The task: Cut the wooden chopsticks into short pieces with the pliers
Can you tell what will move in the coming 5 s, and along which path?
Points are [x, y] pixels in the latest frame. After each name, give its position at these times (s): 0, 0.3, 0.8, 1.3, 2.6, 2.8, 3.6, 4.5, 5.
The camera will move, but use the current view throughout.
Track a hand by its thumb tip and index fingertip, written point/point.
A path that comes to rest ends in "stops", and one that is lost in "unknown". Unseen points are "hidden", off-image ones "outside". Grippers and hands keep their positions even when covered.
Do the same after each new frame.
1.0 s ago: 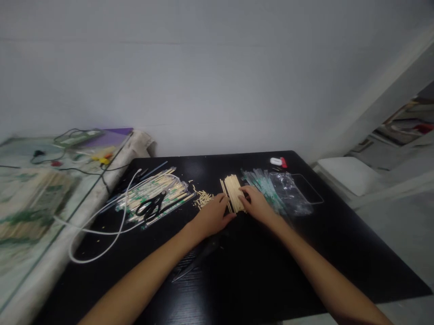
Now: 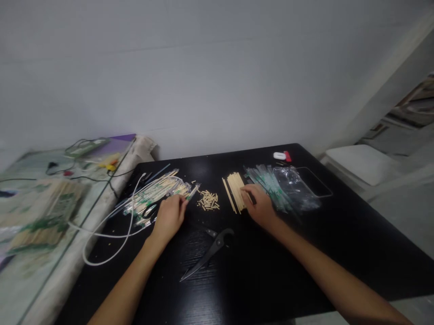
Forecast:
black-handled scissors: [152, 210] [152, 210] [160, 205] [180, 189] [192, 176] [192, 177] [195, 179] [197, 183] [198, 183]
clear and green chopstick wrapper: [190, 195] [210, 211] [228, 223] [237, 222] [244, 215] [245, 217] [246, 196] [245, 196] [249, 199]
left hand: [186, 202]/[185, 204] [212, 209]/[210, 212] [158, 209]/[155, 207] [167, 201]/[165, 196] [177, 189]/[174, 181] [180, 190]/[176, 183] [191, 201]/[183, 193] [192, 199]/[182, 202] [190, 200]/[181, 201]
right hand: [243, 193]/[240, 192] [215, 201]/[214, 193] [220, 191]/[215, 180] [225, 187]/[217, 185] [208, 190]/[212, 197] [212, 188]/[212, 196] [227, 169]/[220, 156] [223, 177]/[220, 156] [224, 176]/[219, 158]

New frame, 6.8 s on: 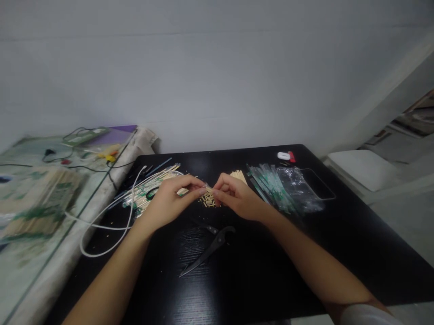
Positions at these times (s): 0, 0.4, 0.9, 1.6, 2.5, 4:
left hand: [206, 190]/[205, 189] [205, 189]/[205, 190] [204, 192]/[203, 194] [193, 182]/[189, 185] [191, 180]/[187, 179] [190, 180]/[189, 179]
right hand: [210, 192]/[217, 194] [210, 196]/[217, 198] [208, 197]/[214, 197] [214, 193]/[215, 196] [214, 192]/[213, 195] [221, 192]/[219, 192]

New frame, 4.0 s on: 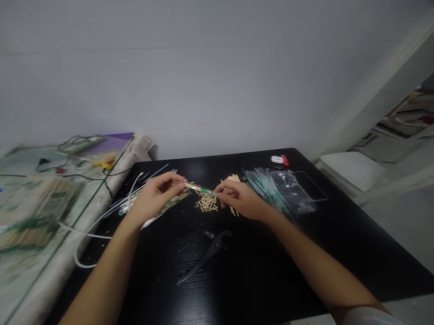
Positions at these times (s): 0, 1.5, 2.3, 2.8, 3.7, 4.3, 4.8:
black cutting pliers: [209, 253] [209, 253] [209, 253] [209, 253] [209, 253] [209, 253] [203, 239]
clear and green chopstick wrapper: [206, 191] [210, 192] [210, 193] [273, 180] hidden hidden hidden
wooden chopstick: [195, 187] [197, 187] [195, 188] [193, 180] [225, 207] [236, 208] [235, 225]
wooden chopstick: hidden hidden hidden [193, 183] [225, 212] [233, 213] [233, 234]
left hand: [186, 185]/[185, 185] [189, 184]/[187, 187] [186, 184]/[183, 190] [165, 173]/[163, 180] [200, 201]/[196, 201] [202, 264]/[211, 234] [192, 259]/[199, 243]
right hand: [216, 196]/[215, 196] [220, 199]/[224, 199] [217, 198]/[220, 199] [272, 177]/[273, 180] [217, 208]/[218, 209] [228, 204]/[231, 205] [227, 226]/[226, 224]

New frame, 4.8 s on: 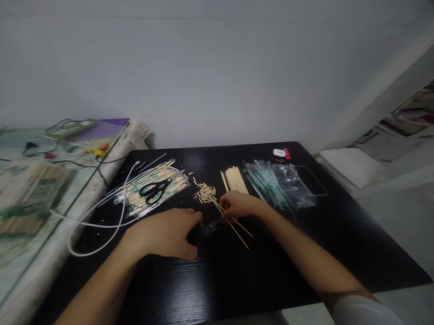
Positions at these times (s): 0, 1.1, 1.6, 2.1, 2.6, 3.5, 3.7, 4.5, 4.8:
black cutting pliers: [203, 232] [178, 160] [173, 157] [187, 167] [206, 181] [214, 182] stops
wooden chopstick: [233, 218] [231, 181] [218, 183] [225, 179] [226, 179] [234, 181] stops
left hand: [190, 250]/[197, 234] [184, 171]/[179, 176] [182, 169]/[179, 176] [187, 176]/[185, 171] [194, 191]/[197, 187] [202, 194]/[206, 184] stops
right hand: [225, 218]/[224, 216] [233, 182]/[215, 179] [229, 190]/[217, 196] [232, 186]/[221, 188] [224, 181]/[226, 176] [224, 183]/[227, 184] stops

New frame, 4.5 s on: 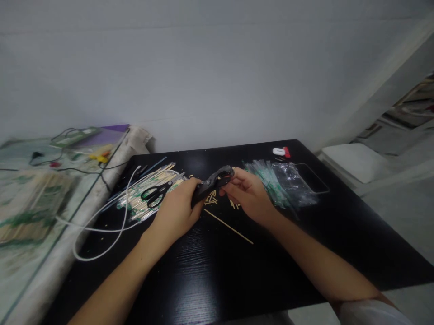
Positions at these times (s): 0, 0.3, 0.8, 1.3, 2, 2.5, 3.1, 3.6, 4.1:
right hand: [220, 182]/[223, 185] [220, 183]/[225, 185] [220, 182]/[225, 185] [219, 181]/[226, 188] [221, 181]/[226, 189] [221, 187]/[227, 193] [218, 184]/[221, 184] [220, 187]/[224, 190] [220, 186]/[221, 191]

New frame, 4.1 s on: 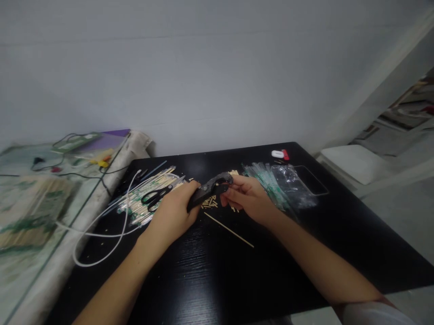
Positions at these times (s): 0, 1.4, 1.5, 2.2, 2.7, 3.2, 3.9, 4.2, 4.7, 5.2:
black cutting pliers: [207, 190] [206, 189] [206, 189] [206, 189] [206, 189] [200, 185] [197, 202] [197, 201] [197, 202] [199, 198]
wooden chopstick: hidden hidden hidden hidden [235, 204] [234, 202] [244, 198] [242, 200] [236, 214] [240, 226]
left hand: [197, 200]/[201, 196] [191, 201]/[197, 197] [191, 201]/[197, 198] [193, 201]/[203, 189] [192, 200]/[197, 200] [190, 196]/[193, 195] [202, 214]/[196, 218] [203, 211]/[196, 215] [203, 210]/[197, 215] [197, 203]/[192, 200]
right hand: [220, 189]/[221, 195] [219, 187]/[220, 197] [219, 187]/[218, 196] [220, 186]/[221, 202] [217, 184]/[217, 197] [215, 187]/[213, 196] [222, 182]/[222, 186] [225, 182]/[218, 174] [224, 186]/[220, 178] [222, 204]/[209, 194]

